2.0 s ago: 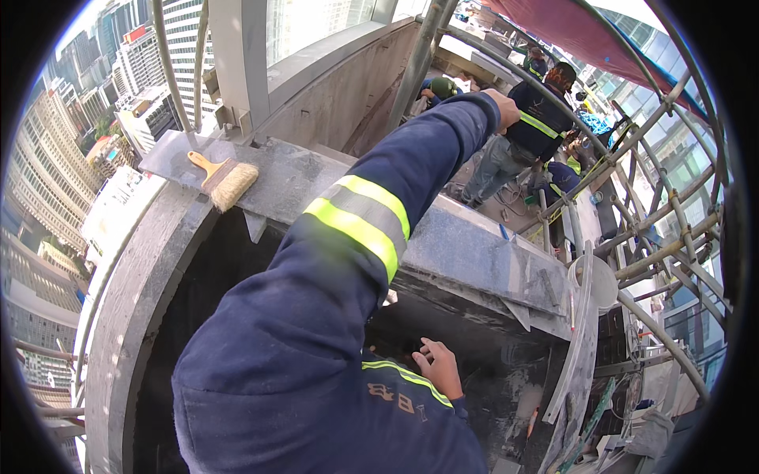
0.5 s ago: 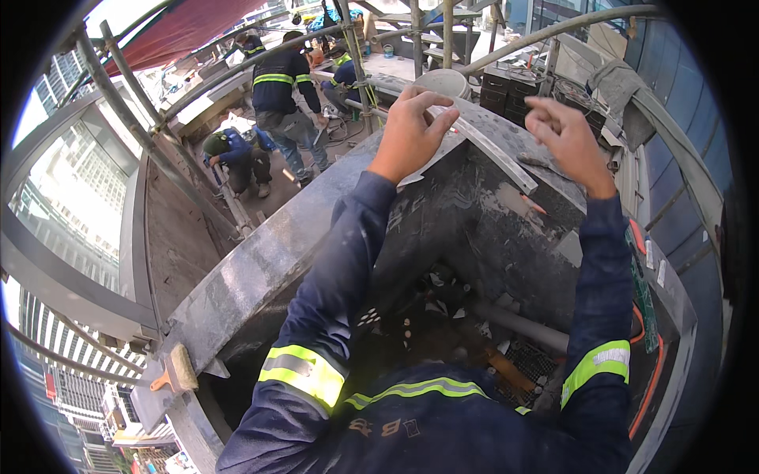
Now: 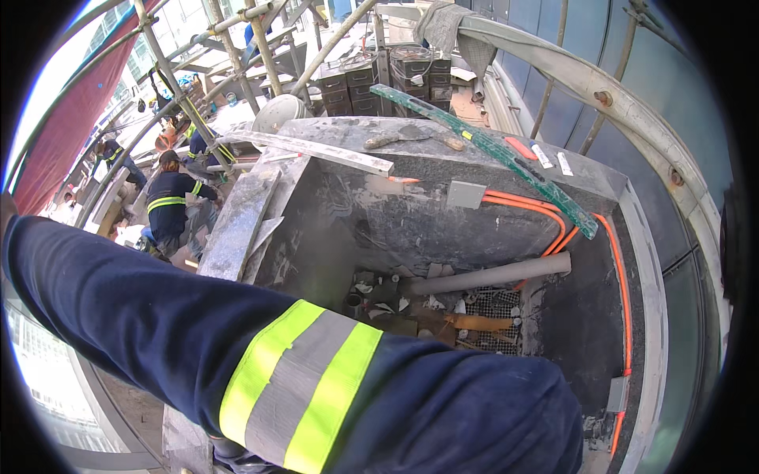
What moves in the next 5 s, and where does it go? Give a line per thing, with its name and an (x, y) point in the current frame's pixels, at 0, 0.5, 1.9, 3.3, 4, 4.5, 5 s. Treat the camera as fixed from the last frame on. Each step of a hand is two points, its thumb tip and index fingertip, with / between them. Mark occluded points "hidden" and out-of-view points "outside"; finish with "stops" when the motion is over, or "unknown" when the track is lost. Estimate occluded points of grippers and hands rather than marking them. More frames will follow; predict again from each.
paintbrush with orange handle: outside outside outside (243, 402) (246, 155) (253, 156) (252, 132)
left hand: (213, 354)/(202, 339) (222, 378)/(201, 374) (222, 371)/(206, 375) (262, 445)/(212, 432) (204, 457)/(198, 457) (197, 395)/(183, 399) (196, 401)/(190, 405)
right hand: (27, 303)/(25, 291) (233, 259)/(222, 239) (362, 122)/(351, 111) (214, 432)/(214, 422) (261, 157)/(266, 146) (256, 161)/(260, 154) (259, 141)/(266, 133)

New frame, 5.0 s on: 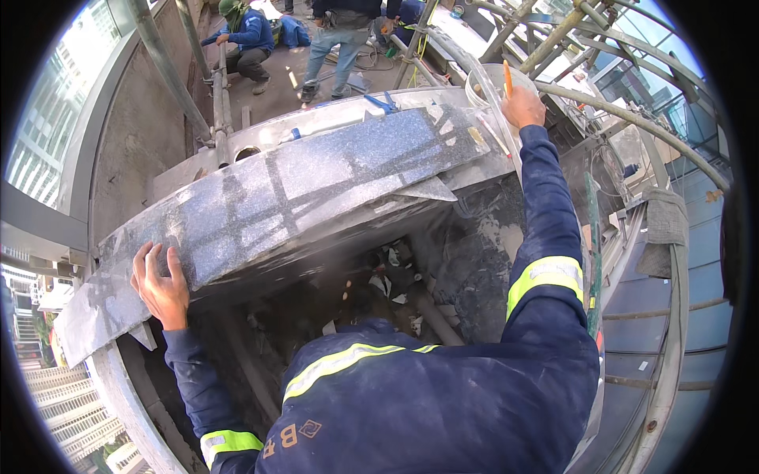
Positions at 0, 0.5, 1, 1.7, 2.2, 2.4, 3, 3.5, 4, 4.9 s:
paintbrush with orange handle: (509, 91) (495, 118) (381, 136) (50, 346) (137, 263) (74, 362) (147, 198) (44, 324) (61, 366) (480, 175)
left hand: (168, 252)/(157, 248) (168, 262)/(158, 258) (166, 321)/(143, 309) (132, 426)/(121, 420) (150, 413)/(137, 407) (141, 421)/(127, 415) (160, 421)/(149, 420) (163, 420)/(149, 415) (157, 418)/(140, 416) (133, 351)/(123, 343)
right hand: (489, 93)/(499, 93) (496, 127)/(496, 114) (386, 124)/(403, 123) (52, 360)/(58, 349) (152, 268)/(155, 255) (84, 369)/(77, 355) (152, 188)/(159, 164) (48, 339)/(44, 325) (57, 372)/(56, 362) (465, 156)/(479, 139)

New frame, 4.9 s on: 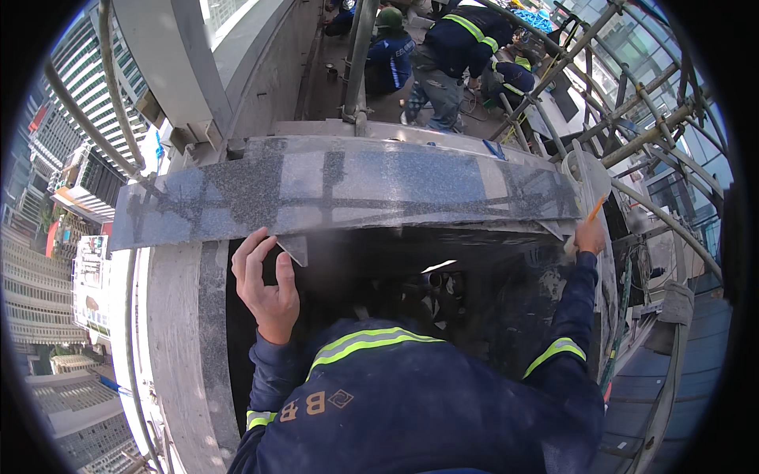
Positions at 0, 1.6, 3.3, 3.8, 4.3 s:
paintbrush with orange handle: (587, 225) (622, 237) (610, 243) stops
left hand: (282, 255)/(271, 240) (353, 147)/(329, 154) (352, 158)/(337, 162) (327, 152)/(311, 154) (293, 157)/(279, 153)
right hand: (574, 212)/(582, 204) (626, 232)/(626, 233) (570, 217)/(573, 212) (567, 207)/(568, 204) (578, 200)/(577, 198)

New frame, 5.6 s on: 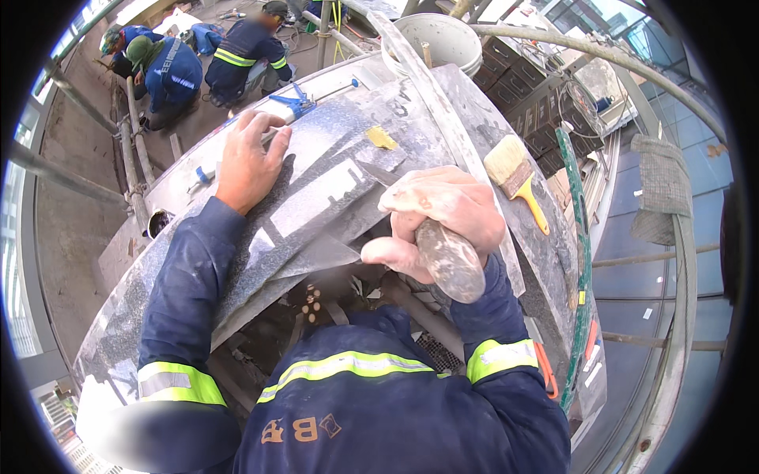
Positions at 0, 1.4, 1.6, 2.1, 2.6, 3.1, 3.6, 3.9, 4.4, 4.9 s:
metal trowel with worn wooden handle: (425, 222) (391, 203) (391, 188) (373, 187) (368, 166) (372, 157) (374, 139) (415, 131) (418, 141) (426, 138)
left hand: (286, 131)/(280, 124) (292, 134)/(290, 122) (291, 132)/(288, 119) (284, 113)/(269, 101) (284, 109)/(270, 96) (286, 110)/(270, 97) (286, 110)/(272, 94) (289, 106)/(277, 90) (288, 107)/(273, 94) (292, 111)/(278, 100)
right hand: (371, 254)/(399, 211) (373, 183)/(366, 179) (370, 188)/(369, 180) (360, 194)/(363, 187) (378, 191)/(384, 180) (373, 166)/(372, 159) (389, 145)/(392, 136) (402, 135)/(404, 123) (394, 143)/(402, 138) (408, 144)/(416, 142)

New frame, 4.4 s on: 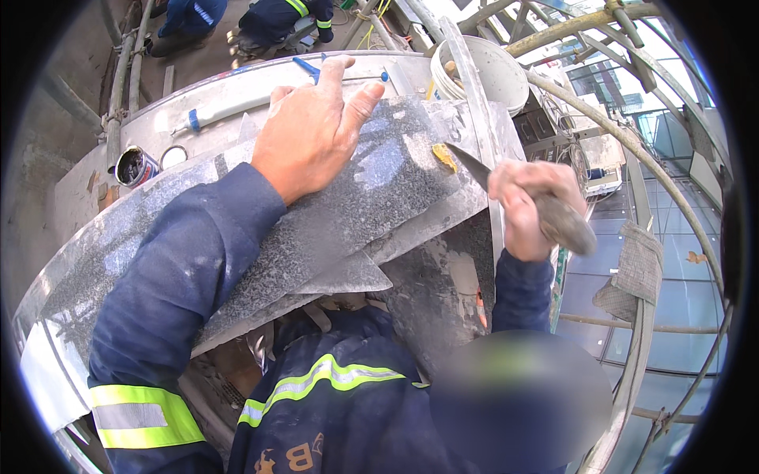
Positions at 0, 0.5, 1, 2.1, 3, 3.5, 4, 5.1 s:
metal trowel with worn wooden handle: (512, 193) (530, 199) (520, 198) (499, 168) (491, 164) (496, 198) (529, 175) (548, 181)
left hand: (374, 83)/(345, 57) (374, 89)/(346, 66) (376, 90)/(349, 64) (375, 86)/(352, 65) (380, 91)/(356, 68) (370, 87)/(346, 68) (366, 83)/(346, 68) (354, 72)/(339, 65)
right hand: (484, 182)/(498, 182) (508, 195)/(517, 196) (491, 187)/(498, 188) (479, 170)/(484, 167) (465, 166)/(476, 156) (472, 184)/(485, 181) (493, 159)/(504, 148) (559, 163)/(566, 152)

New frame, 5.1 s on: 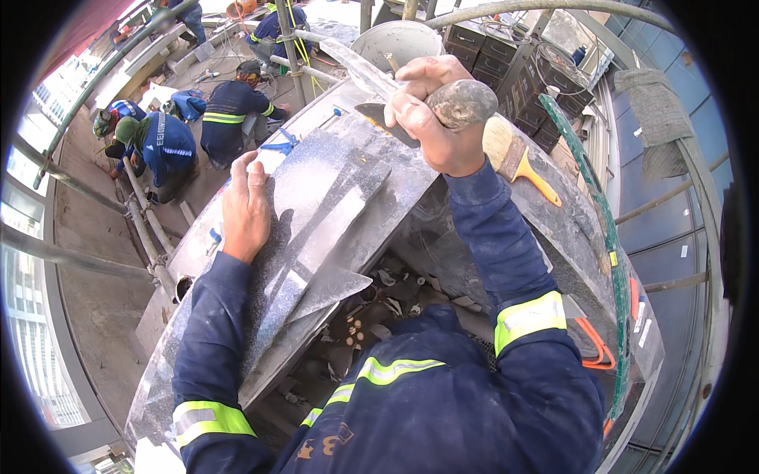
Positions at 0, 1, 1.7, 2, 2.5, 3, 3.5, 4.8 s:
metal trowel with worn wooden handle: (417, 116) (512, 178) (544, 222) (578, 248) hidden hidden hidden hidden
left hand: (253, 160)/(255, 155) (412, 200)/(393, 184) (304, 43)/(291, 16) (306, 152)/(295, 126) (394, 219)/(390, 178) (223, 232)/(212, 206) (148, 282)/(141, 276) (190, 293)/(186, 284)
right hand: (408, 95)/(413, 78) (562, 212)/(536, 160) (596, 243)/(579, 197) (594, 300)/(605, 215) (535, 160)/(541, 134) (528, 158)/(526, 123) (147, 276)/(135, 251) (163, 264)/(157, 243)

